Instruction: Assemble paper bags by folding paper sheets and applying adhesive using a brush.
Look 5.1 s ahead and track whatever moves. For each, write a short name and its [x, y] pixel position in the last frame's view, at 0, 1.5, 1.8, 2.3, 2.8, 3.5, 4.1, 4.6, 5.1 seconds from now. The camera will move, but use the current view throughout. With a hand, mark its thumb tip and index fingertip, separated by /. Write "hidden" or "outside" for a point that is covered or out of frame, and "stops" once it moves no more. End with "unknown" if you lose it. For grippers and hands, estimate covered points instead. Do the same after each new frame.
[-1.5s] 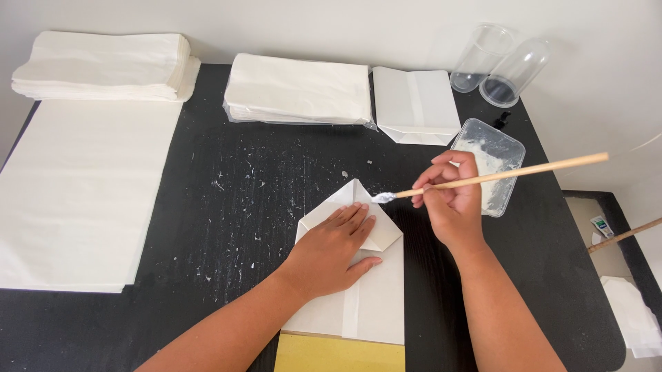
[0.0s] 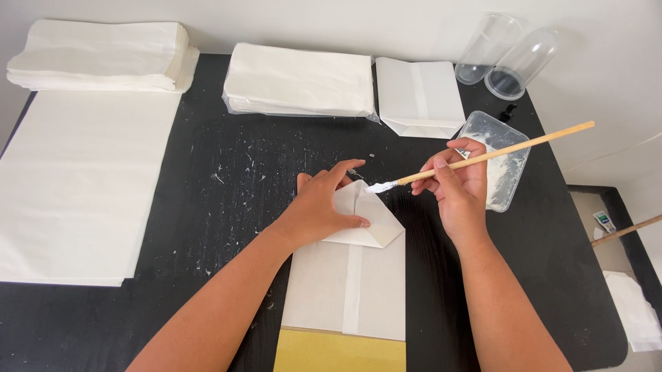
wooden glue brush: [482, 157] [499, 157] [494, 163] [503, 162] [504, 163] [485, 152] [486, 154] [498, 154] [500, 159]
right hand: [441, 159]/[453, 145] [447, 165]/[462, 144] [437, 173]/[447, 150] [437, 178]/[440, 160] [437, 177]/[438, 163] [443, 155]/[450, 143] [444, 156]/[451, 145] [446, 162]/[456, 145] [440, 174]/[443, 154]

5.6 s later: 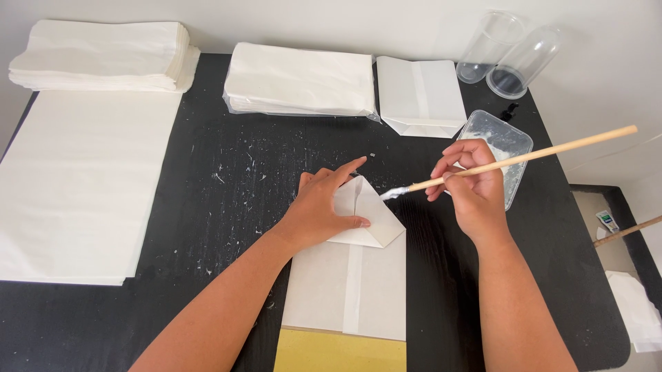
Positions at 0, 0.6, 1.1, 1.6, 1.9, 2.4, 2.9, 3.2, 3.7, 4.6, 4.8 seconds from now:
wooden glue brush: [508, 162] [487, 152] [503, 148] [611, 147] [595, 135] [486, 151] [485, 151] [491, 150] [489, 147] [633, 146] [584, 143]
right hand: [445, 176]/[445, 156] [440, 157]/[446, 146] [454, 152]/[460, 140] [574, 137]/[588, 130] [550, 138]/[557, 127] [442, 165]/[440, 151] [443, 164]/[443, 151] [445, 164]/[447, 151] [443, 164]/[443, 152] [587, 137]/[593, 127] [548, 141]/[543, 144]

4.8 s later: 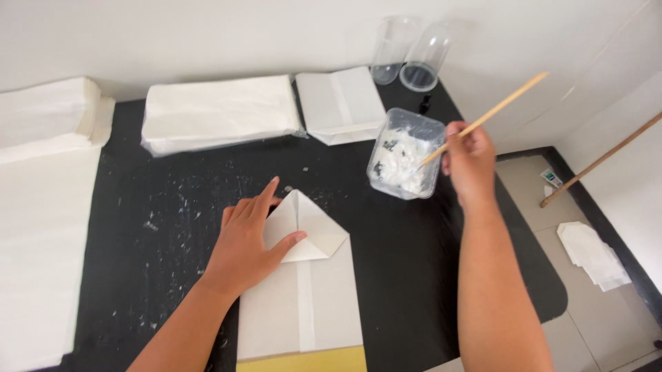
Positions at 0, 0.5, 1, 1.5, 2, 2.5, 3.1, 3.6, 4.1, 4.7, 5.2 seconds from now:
wooden glue brush: [481, 120] [453, 122] [435, 121] stops
white paper bag: [299, 277] [299, 274] [295, 271] [295, 273] [292, 272] [291, 272] [291, 273] [293, 273] [293, 272] [293, 268] [292, 264]
left hand: [301, 232]/[277, 178] [298, 236]/[275, 181] [293, 234]/[267, 175] [292, 235]/[273, 179] [279, 233]/[271, 186] [276, 235]/[274, 194] [276, 240]/[279, 225] [282, 253]/[281, 239] [279, 251]/[268, 231] [273, 249]/[253, 225] [272, 243]/[264, 227]
right hand: [453, 124]/[451, 127] [429, 129]/[440, 142] [393, 145]/[393, 123] [296, 216]/[291, 177] [305, 262]/[297, 184] [303, 251]/[293, 189] [299, 250]/[290, 220] [301, 250]/[293, 233] [296, 251]/[287, 232] [303, 244]/[298, 217] [303, 239]/[298, 218]

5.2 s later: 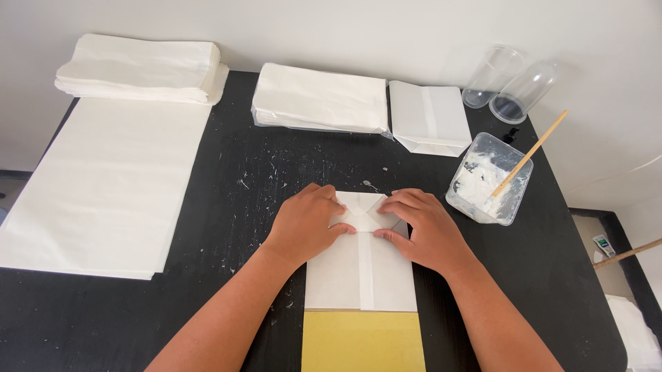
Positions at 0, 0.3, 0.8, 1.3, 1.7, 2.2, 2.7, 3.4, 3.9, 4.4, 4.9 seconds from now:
left hand: [349, 227]/[342, 211] [351, 227]/[339, 202] [352, 231]/[352, 221] [352, 229]/[339, 199] [353, 229]/[353, 210] [352, 228]/[348, 213] [355, 230]/[355, 219] [351, 229]/[350, 221] [353, 230]/[352, 220] [350, 229]/[348, 214] [351, 230]/[339, 203]
right hand: [377, 232]/[376, 212] [378, 232]/[377, 210] [376, 235]/[369, 220] [377, 237]/[376, 212] [377, 235]/[372, 217] [380, 234]/[377, 216] [377, 232]/[365, 216] [381, 236]/[374, 223] [377, 237]/[372, 221] [375, 233]/[373, 219] [388, 215]/[386, 202]

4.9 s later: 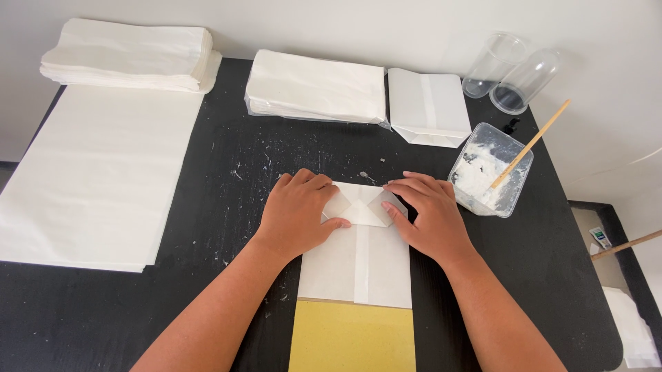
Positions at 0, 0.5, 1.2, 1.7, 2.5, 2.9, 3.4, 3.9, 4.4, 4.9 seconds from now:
left hand: [347, 221]/[335, 194] [348, 220]/[346, 204] [346, 219]/[347, 207] [347, 219]/[349, 205] [346, 220]/[345, 208] [347, 220]/[346, 208] [348, 209]/[344, 208] [358, 210]/[357, 197] [346, 216]/[343, 199] [348, 219]/[342, 194]
right hand: [385, 206]/[383, 192] [380, 215]/[378, 202] [375, 221]/[372, 207] [372, 226]/[368, 209] [372, 227]/[367, 208] [374, 225]/[369, 208] [373, 225]/[369, 206] [380, 218]/[383, 221] [370, 230]/[367, 206] [374, 225]/[371, 202]

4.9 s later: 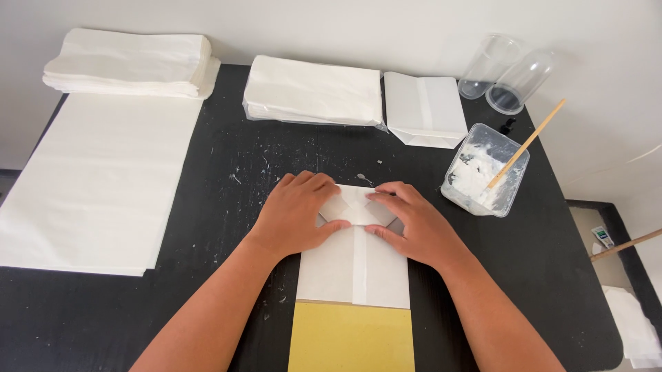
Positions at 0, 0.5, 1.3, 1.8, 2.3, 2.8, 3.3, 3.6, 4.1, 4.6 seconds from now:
white paper bag: [354, 246] [358, 242] [358, 242] [360, 244] [360, 244] [362, 254] [361, 261] [366, 263] [396, 232] [473, 162]
yellow cardboard template: [352, 338] [352, 338] [352, 338] [352, 338] [352, 338] [365, 342] [361, 346] [366, 348] [354, 327] [342, 168]
left hand: [347, 222]/[340, 197] [356, 230]/[353, 203] [356, 228]/[352, 208] [348, 219]/[340, 197] [349, 225]/[347, 183] [346, 210]/[342, 179] [349, 211]/[344, 184] [357, 209]/[352, 181] [331, 177]/[352, 168] [263, 164]/[305, 171]
right hand: [372, 227]/[369, 204] [371, 224]/[367, 207] [372, 225]/[367, 209] [373, 225]/[370, 203] [377, 227]/[376, 188] [379, 213]/[385, 189] [379, 216]/[389, 199] [390, 205]/[398, 187] [449, 178]/[453, 164] [551, 165]/[554, 163]

